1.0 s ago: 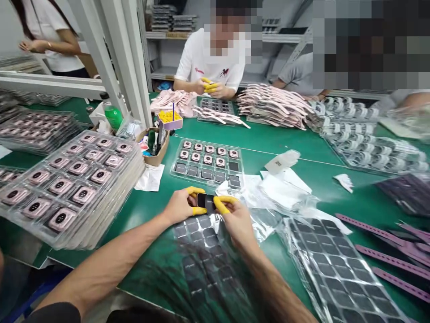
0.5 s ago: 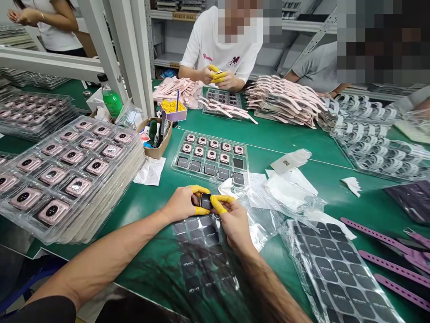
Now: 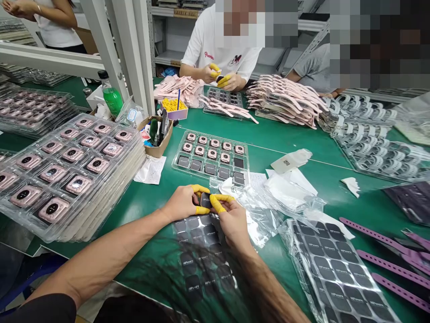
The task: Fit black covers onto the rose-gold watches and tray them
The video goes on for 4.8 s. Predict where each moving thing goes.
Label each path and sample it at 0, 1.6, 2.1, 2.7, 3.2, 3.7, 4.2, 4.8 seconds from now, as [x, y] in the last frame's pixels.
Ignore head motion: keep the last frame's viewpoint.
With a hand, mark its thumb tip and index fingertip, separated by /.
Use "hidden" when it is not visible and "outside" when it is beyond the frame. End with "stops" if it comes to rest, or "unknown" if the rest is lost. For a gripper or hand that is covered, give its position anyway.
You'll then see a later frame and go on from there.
rose-gold watch body: [204, 200] [205, 197] [209, 174] [239, 162] stops
rose-gold watch body: [225, 158] [225, 158] [225, 158] [225, 158] [227, 157] [202, 199] [197, 190] [201, 196]
black watch cover: [206, 201] [205, 197] [209, 174] [239, 162] stops
small white wiping cloth: [227, 187] [227, 187] [227, 187] [227, 187] [227, 187] [227, 187] [227, 187] [213, 188]
left hand: [207, 212]/[209, 195] [210, 209]/[208, 192] [223, 185]/[217, 169] [229, 161]/[231, 154] [227, 160]/[230, 158] [217, 211]/[208, 197] [207, 201]/[201, 186] [205, 210]/[205, 191]
right hand: [211, 199]/[213, 198] [224, 199]/[227, 189] [201, 205]/[201, 202] [197, 219]/[194, 209] [210, 215]/[205, 204] [220, 216]/[208, 205] [234, 208]/[239, 207] [214, 192]/[213, 192]

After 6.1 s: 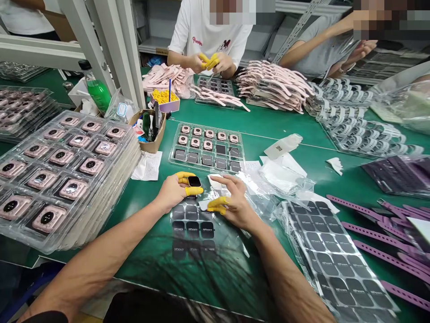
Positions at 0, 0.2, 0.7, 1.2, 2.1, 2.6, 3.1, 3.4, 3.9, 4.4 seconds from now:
rose-gold watch body: [194, 181] [201, 191] [205, 198] [205, 198] [206, 198] [194, 168] [222, 148] stops
rose-gold watch body: [208, 144] [208, 144] [208, 144] [208, 144] [208, 144] [208, 144] [208, 144] [209, 143] [209, 186] [202, 182]
black watch cover: [204, 205] [224, 204] [208, 198] [206, 198] [206, 198] [194, 168] [222, 148] stops
left hand: [204, 191]/[197, 178] [208, 203]/[204, 185] [209, 211]/[211, 194] [209, 210]/[210, 194] [210, 211]/[209, 194] [208, 177]/[201, 159] [210, 146]/[212, 138] [208, 143]/[209, 145] [213, 186]/[206, 185] [212, 193]/[203, 178]
right hand: [213, 204]/[211, 206] [228, 198]/[228, 195] [210, 196]/[213, 193] [209, 195]/[212, 193] [209, 195]/[213, 194] [197, 204]/[194, 198] [197, 206]/[195, 199] [196, 207]/[193, 201] [222, 189]/[223, 179] [235, 186]/[236, 180]

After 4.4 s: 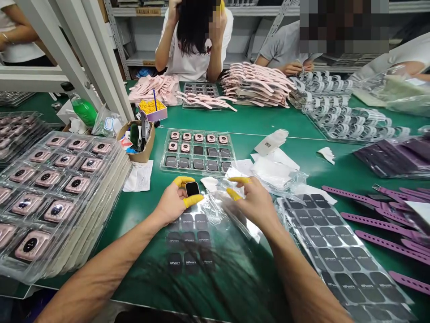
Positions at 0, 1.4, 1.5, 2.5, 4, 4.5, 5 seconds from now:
rose-gold watch body: [192, 188] [186, 185] [184, 183] hidden [202, 203] [191, 185] [198, 150]
black watch cover: hidden hidden hidden [190, 212] [202, 203] [191, 185] [198, 150]
left hand: [203, 198]/[193, 184] [196, 194]/[186, 178] [194, 193]/[185, 178] unknown
right hand: [227, 188]/[227, 182] [190, 203]/[189, 200] [190, 203]/[190, 201] [201, 208]/[198, 212] [202, 200]/[206, 200] [206, 198]/[204, 191] [201, 203]/[195, 200]

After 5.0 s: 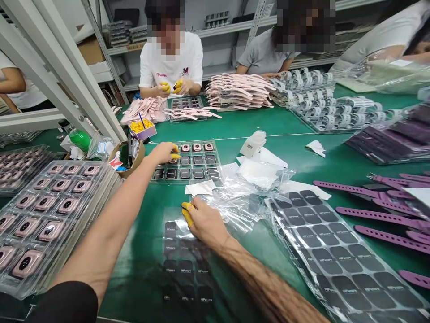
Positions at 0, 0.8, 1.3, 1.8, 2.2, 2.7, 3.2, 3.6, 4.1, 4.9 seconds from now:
rose-gold watch body: [173, 158] [180, 211] [173, 213] [168, 202] [175, 203] [178, 205] [160, 192] [166, 198] stops
small white wiping cloth: [200, 188] [200, 188] [200, 188] [200, 188] [200, 188] [190, 204] [196, 192] stops
left hand: [178, 162]/[178, 155] [186, 209]/[182, 205] [187, 225]/[185, 214] [176, 201]/[176, 194] [184, 217]/[179, 197] [185, 219]/[184, 201] [171, 198]/[164, 186] [177, 214]/[173, 192] [172, 208]/[168, 187] [175, 211]/[171, 188]
right hand: [188, 212]/[183, 209] [191, 207]/[187, 196] [190, 221]/[178, 215] [216, 201]/[209, 196] [209, 189]/[212, 188] [184, 205]/[180, 204] [171, 230]/[172, 214] [173, 228]/[175, 222] [175, 225]/[175, 223] [172, 233]/[168, 233]

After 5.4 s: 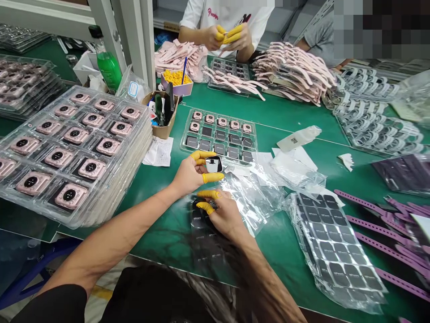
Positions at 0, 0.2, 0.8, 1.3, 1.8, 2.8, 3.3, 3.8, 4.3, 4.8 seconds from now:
rose-gold watch body: [214, 164] [213, 164] [216, 179] [223, 187] [225, 189] [225, 193] [225, 193] [224, 193] [215, 151] [209, 126]
black watch cover: hidden hidden [198, 224] [227, 186] [235, 189] [229, 193] [228, 193] [227, 192] [214, 152] [209, 126]
clear sheet of black covers: [210, 238] [210, 238] [213, 251] [213, 241] stops
left hand: [224, 178]/[215, 157] [224, 179]/[215, 156] [222, 191]/[217, 172] [225, 200]/[226, 182] [225, 201]/[227, 184] [224, 205]/[226, 189] [225, 205]/[227, 189] [224, 206]/[227, 188] [222, 163]/[213, 149] [210, 130]/[204, 124]
right hand: [202, 201]/[198, 200] [205, 203]/[198, 202] [215, 224]/[209, 223] [234, 190]/[229, 188] [241, 190]/[234, 185] [234, 191]/[230, 189] [233, 190]/[229, 187] [231, 190]/[232, 175] [212, 196]/[210, 185] [212, 196]/[209, 188]

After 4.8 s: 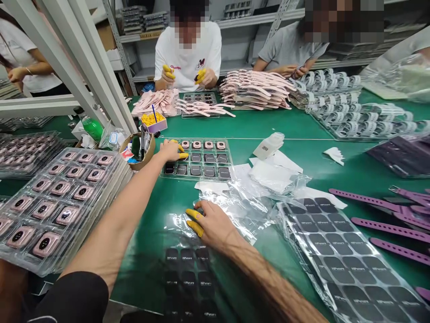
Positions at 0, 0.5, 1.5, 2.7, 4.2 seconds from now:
rose-gold watch body: [172, 154] [171, 154] [197, 208] [196, 203] [197, 204]
small white wiping cloth: [211, 187] [211, 187] [211, 187] [202, 199] [199, 201]
left hand: [186, 157]/[182, 152] [169, 156]/[172, 155] [206, 225]/[198, 198] [199, 216]/[198, 197] [200, 218]/[200, 200]
right hand: [191, 222]/[188, 213] [191, 221]/[186, 213] [201, 205]/[200, 202] [202, 201]/[201, 203] [200, 204]/[197, 200]

